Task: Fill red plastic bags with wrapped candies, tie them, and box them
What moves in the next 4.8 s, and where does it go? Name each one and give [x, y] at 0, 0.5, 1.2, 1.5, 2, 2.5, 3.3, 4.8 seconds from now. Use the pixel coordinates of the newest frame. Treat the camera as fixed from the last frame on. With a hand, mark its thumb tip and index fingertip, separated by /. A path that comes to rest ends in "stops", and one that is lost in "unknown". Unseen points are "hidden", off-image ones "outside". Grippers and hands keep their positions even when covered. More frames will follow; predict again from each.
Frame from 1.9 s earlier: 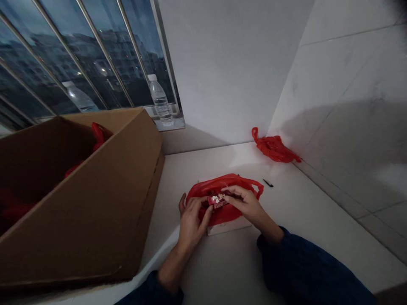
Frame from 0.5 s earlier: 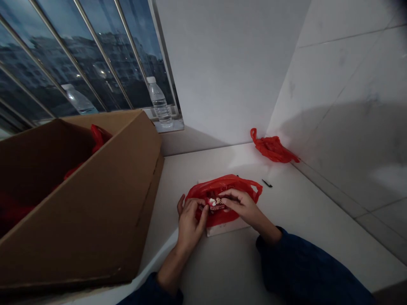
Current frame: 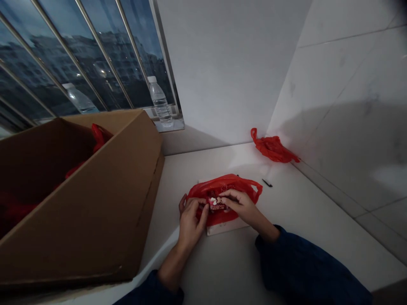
red plastic bag of candies: [223, 197] [223, 197] [216, 172] [218, 180] [218, 202] [219, 197] [218, 198] [216, 208]
red candy with white and gold print: [215, 202] [223, 195] hidden hidden hidden hidden hidden hidden
left hand: [207, 206]/[208, 206] [200, 214]/[200, 203] [170, 150]/[169, 143] [176, 141]/[178, 138] [217, 174]/[220, 170] [210, 172]/[212, 157] [209, 169]/[213, 161] [211, 189]/[212, 182]
right hand: [222, 200]/[218, 198] [251, 192]/[244, 186] [261, 122]/[256, 125] [234, 142]/[238, 130] [205, 183]/[200, 176] [214, 163]/[206, 168] [219, 176]/[217, 177] [214, 189]/[211, 183]

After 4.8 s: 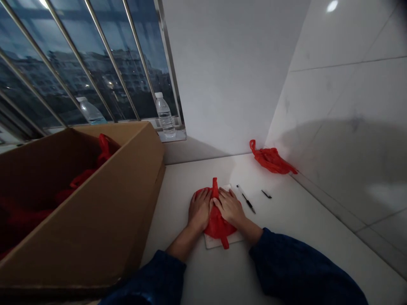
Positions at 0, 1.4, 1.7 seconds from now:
left hand: [212, 199]/[213, 192] [218, 208]/[219, 205] [228, 224]/[226, 216]
right hand: [215, 199]/[212, 192] [228, 207]/[228, 210] [232, 215]/[233, 218]

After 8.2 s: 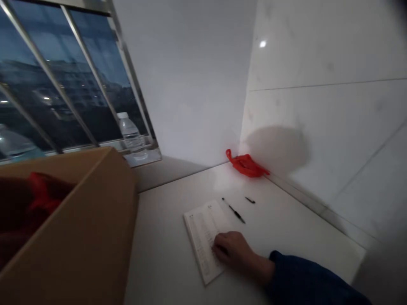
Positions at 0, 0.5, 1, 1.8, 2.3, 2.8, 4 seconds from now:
red plastic bag of candies: [244, 165] [244, 165] [220, 184] [209, 233] [216, 232] [211, 230] [212, 247]
right hand: [215, 250]/[217, 252] [234, 175]/[234, 172] [227, 172]/[229, 171] [225, 215]/[221, 213] [222, 231]/[221, 223] [230, 212]/[231, 215] [222, 248]/[214, 230]

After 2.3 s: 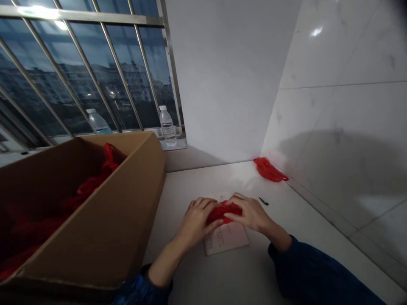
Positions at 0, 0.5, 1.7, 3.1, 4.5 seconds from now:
red plastic bag of candies: [222, 213] [218, 209] [215, 219] [218, 220] [217, 216]
left hand: [219, 218]/[220, 205] [196, 197]/[197, 202] [194, 216]/[196, 227] [206, 230]/[203, 205] [206, 204]/[209, 209]
right hand: [228, 213]/[228, 207] [238, 199]/[238, 202] [225, 226]/[221, 211] [231, 227]/[224, 203] [224, 207]/[229, 216]

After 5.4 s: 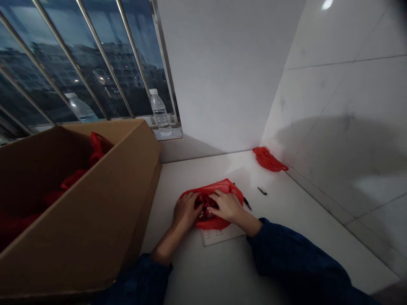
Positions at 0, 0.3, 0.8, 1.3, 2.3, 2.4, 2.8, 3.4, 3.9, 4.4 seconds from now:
red candy with gold characters: hidden [214, 192] [212, 192] [214, 198] [213, 201] [212, 197] hidden hidden hidden hidden
shiny red and gold candy: hidden hidden hidden hidden hidden hidden hidden [205, 193] [208, 195] [210, 199]
left hand: [202, 204]/[202, 196] [202, 200]/[205, 192] [210, 196]/[209, 188] [208, 198]/[205, 197] [200, 197]/[203, 198] [196, 202]/[200, 201] [199, 203]/[200, 201] [210, 199]/[209, 188] [203, 189]/[200, 199] [200, 192]/[202, 194]
right hand: [210, 207]/[210, 198] [218, 185]/[221, 197] [219, 184]/[225, 197] [218, 186]/[220, 195] [215, 201]/[220, 205] [217, 195]/[219, 200] [217, 200]/[214, 198] [214, 196]/[213, 188] [211, 205]/[216, 197] [217, 197]/[219, 206]

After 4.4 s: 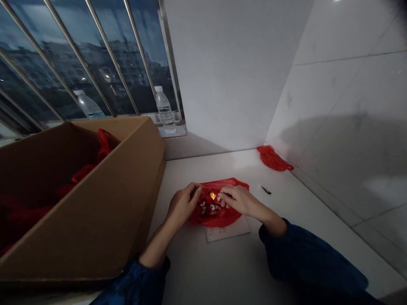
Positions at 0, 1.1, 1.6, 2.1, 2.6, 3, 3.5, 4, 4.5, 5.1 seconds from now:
red plastic bag of candies: [217, 205] [217, 205] [217, 205] [217, 205] [217, 205] [217, 205] [218, 205] hidden hidden [264, 216]
red candy with white label: hidden [216, 190] [212, 196] [214, 203] hidden hidden hidden hidden hidden hidden
left hand: [203, 189]/[205, 191] [209, 189]/[208, 200] [208, 190]/[207, 193] [202, 215]/[204, 202] [206, 193]/[207, 195] [201, 191]/[202, 191] [194, 210]/[195, 207] [176, 157]/[169, 149] [232, 166]/[232, 160] [226, 183]/[229, 176]
right hand: [220, 194]/[221, 203] [220, 199]/[217, 186] [215, 208]/[218, 207] [223, 195]/[216, 191] [213, 207]/[218, 207] [226, 192]/[219, 185] [236, 203]/[240, 203] [275, 148]/[270, 151] [219, 180]/[219, 164] [246, 155]/[235, 165]

